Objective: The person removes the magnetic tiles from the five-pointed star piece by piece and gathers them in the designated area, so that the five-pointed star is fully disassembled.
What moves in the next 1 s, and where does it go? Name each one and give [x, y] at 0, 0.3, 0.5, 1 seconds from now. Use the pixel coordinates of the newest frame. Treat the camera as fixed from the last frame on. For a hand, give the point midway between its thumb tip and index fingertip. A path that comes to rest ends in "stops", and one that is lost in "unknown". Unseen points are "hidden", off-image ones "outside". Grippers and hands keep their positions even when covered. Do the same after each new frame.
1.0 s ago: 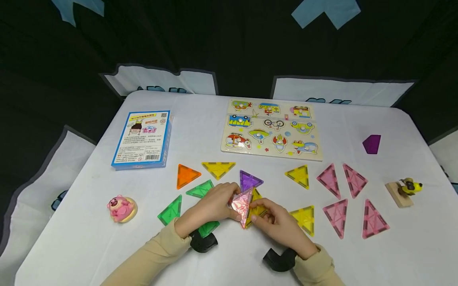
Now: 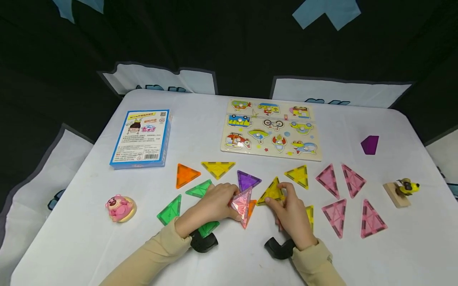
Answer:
right hand: [265, 192] [260, 193] [254, 187] [250, 182]

